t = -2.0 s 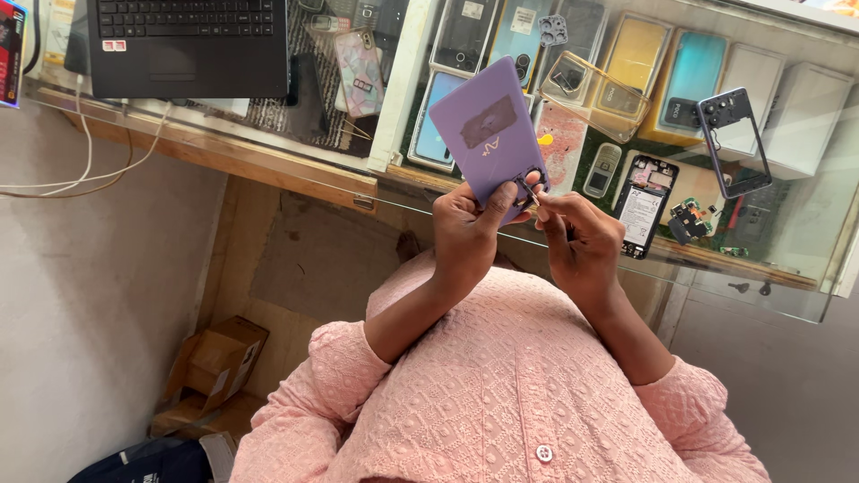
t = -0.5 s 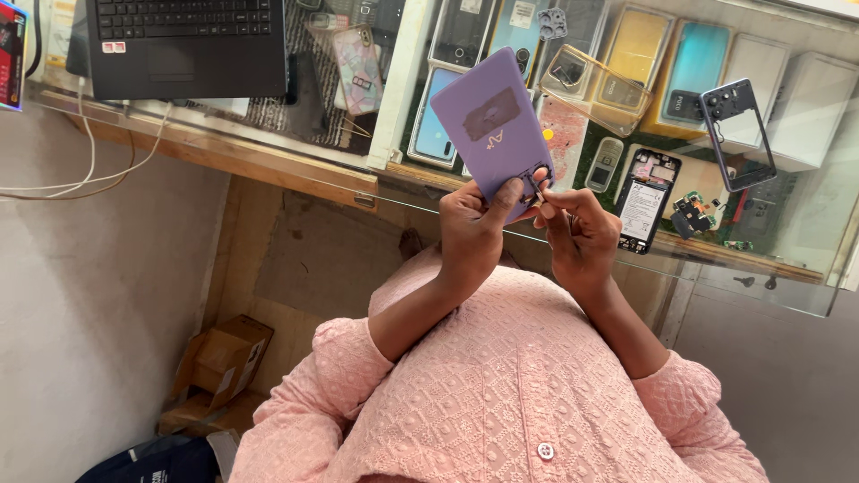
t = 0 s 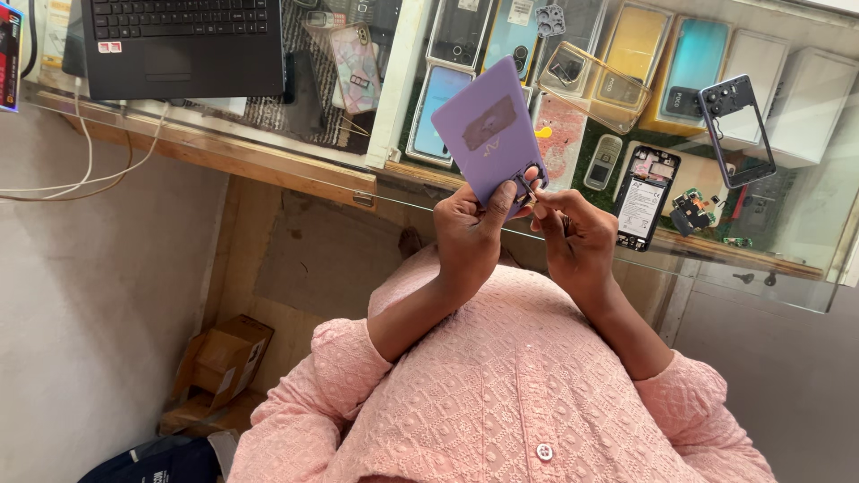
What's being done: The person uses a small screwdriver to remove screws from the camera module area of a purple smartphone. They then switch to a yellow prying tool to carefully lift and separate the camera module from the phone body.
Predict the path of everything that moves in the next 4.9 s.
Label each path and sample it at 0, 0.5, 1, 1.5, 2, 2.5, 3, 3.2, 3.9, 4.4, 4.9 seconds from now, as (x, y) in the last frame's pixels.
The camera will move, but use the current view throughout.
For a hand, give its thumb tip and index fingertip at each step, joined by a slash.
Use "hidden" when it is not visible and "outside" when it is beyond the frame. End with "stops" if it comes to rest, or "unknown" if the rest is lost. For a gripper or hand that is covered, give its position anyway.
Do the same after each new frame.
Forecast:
small screwdriver: (544, 208) (549, 210) (544, 210) (548, 210) (547, 208) (545, 202) (544, 205) (540, 209) (542, 218) (556, 229) (548, 220)
left hand: (510, 183)/(524, 171) (514, 186)/(532, 177) (508, 188)/(527, 176) (511, 190)/(531, 177) (513, 188)/(533, 175) (520, 184)/(534, 170) (512, 172)/(521, 163) (507, 173)/(522, 165) (516, 184)/(527, 169) (531, 201)/(542, 185) (517, 188)/(537, 174)
right hand: (542, 204)/(535, 199) (543, 206)/(540, 199) (543, 207)/(538, 199) (542, 209)/(543, 201) (544, 205)/(540, 199) (552, 207)/(541, 187) (546, 205)/(547, 199) (541, 211)/(544, 206) (539, 224)/(548, 214) (562, 222)/(551, 233) (548, 223)/(548, 224)

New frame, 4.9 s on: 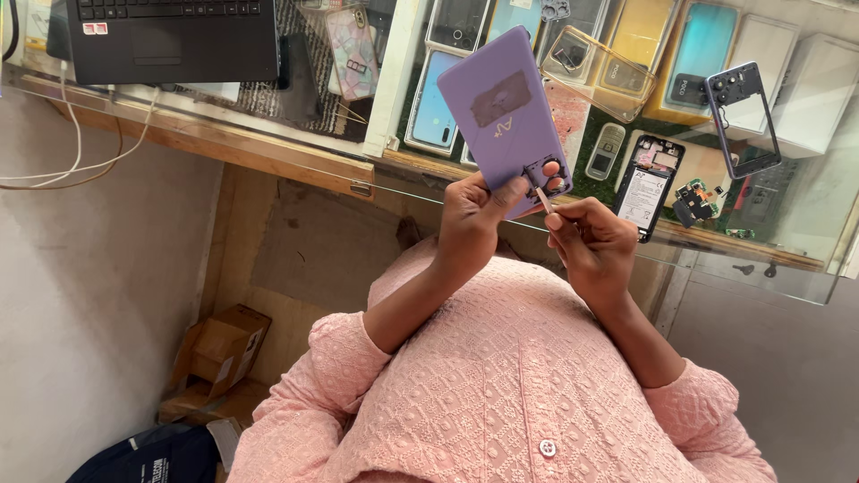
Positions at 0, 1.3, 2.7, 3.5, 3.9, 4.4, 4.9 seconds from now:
purple phone back cover: (505, 121) (529, 135) (538, 201) (537, 188) (541, 187) (542, 129) (523, 92)
small screwdriver: (550, 211) (573, 192) (546, 256) (543, 253) (543, 253) (552, 207) (551, 185)
left hand: (520, 179)/(540, 164) (516, 175)/(544, 175) (516, 230)/(526, 221) (513, 215)/(517, 201) (515, 214)/(509, 164) (525, 207)/(529, 189) (520, 178)/(523, 160)
right hand: (550, 214)/(550, 215) (592, 187)/(579, 189) (548, 271)/(541, 255) (545, 266)/(543, 249) (548, 258)/(542, 251) (553, 207)/(557, 200) (552, 192)/(556, 181)

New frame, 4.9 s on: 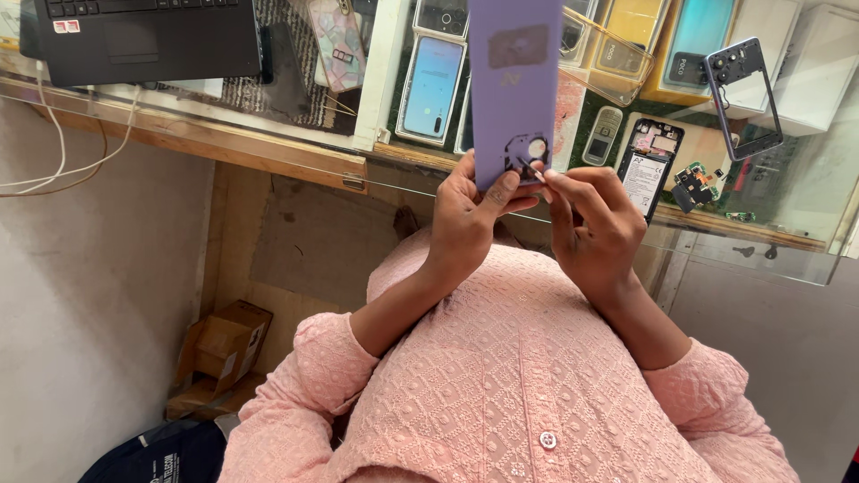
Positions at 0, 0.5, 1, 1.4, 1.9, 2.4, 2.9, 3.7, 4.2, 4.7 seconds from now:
purple phone back cover: (514, 81) (499, 71) (491, 82) (491, 84) (492, 88) (485, 88) (489, 94) (494, 89) stops
small screwdriver: (545, 177) (556, 172) (549, 180) (543, 181) (534, 190) (538, 193) (541, 199) (552, 186) (552, 180) (546, 181)
left hand: (514, 171)/(517, 152) (518, 169)/(525, 159) (518, 174)/(524, 164) (517, 173)/(522, 166) (513, 172)/(519, 163) (513, 171)/(517, 160) (516, 184)/(527, 173) (522, 175)/(533, 167) (519, 174)/(529, 160) (519, 170)/(526, 154)
right hand: (547, 184)/(550, 173) (555, 176)/(559, 168) (547, 186)/(548, 177) (546, 189)/(543, 180) (533, 194)/(534, 189) (534, 199)/(545, 194) (554, 205)/(547, 215) (560, 184)/(555, 187) (554, 180)/(555, 180) (551, 184)/(548, 172)

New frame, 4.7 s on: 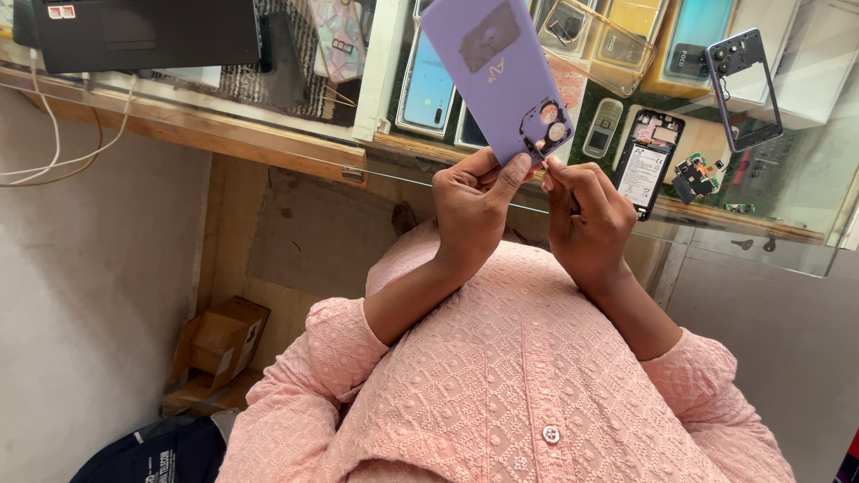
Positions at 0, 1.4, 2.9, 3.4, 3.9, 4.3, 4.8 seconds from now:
small screwdriver: (549, 169) (549, 162) (550, 160) (538, 178) (555, 203) (547, 180) (545, 192)
left hand: (522, 158)/(529, 142) (528, 155)/(534, 141) (524, 157)/(529, 143) (519, 165)/(525, 150) (536, 171)/(541, 159) (527, 161)/(530, 150) (530, 170)/(536, 160)
right hand: (554, 172)/(552, 160) (551, 163)/(553, 162) (550, 163)/(554, 154) (539, 181)/(539, 183) (558, 179)/(545, 193) (547, 181)/(558, 179) (556, 190)/(549, 200)

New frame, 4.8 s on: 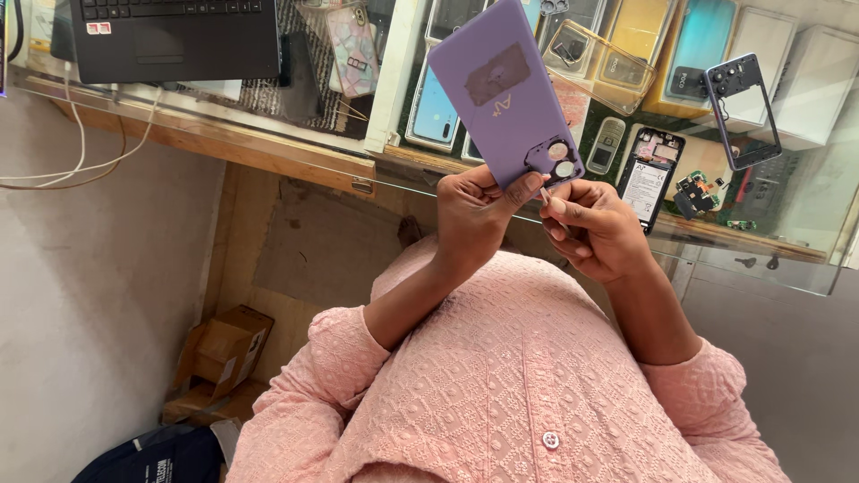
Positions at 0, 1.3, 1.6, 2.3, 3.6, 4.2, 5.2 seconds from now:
purple phone back cover: (505, 97) (487, 90) (501, 92) (486, 90) (488, 94) (495, 98) (485, 105)
small screwdriver: (548, 203) (546, 190) (556, 197) (543, 194) (556, 186) (550, 198) (596, 177)
left hand: (533, 180)/(539, 171) (526, 164)/(532, 157) (535, 168)/(538, 160) (527, 159)/(528, 153) (519, 164)/(535, 162) (534, 167)/(540, 163) (521, 165)/(537, 162)
right hand: (558, 200)/(552, 210) (544, 198)/(547, 199) (552, 192)/(547, 193) (544, 200)/(540, 202) (560, 188)/(558, 186) (556, 197)/(546, 199) (602, 189)/(602, 177)

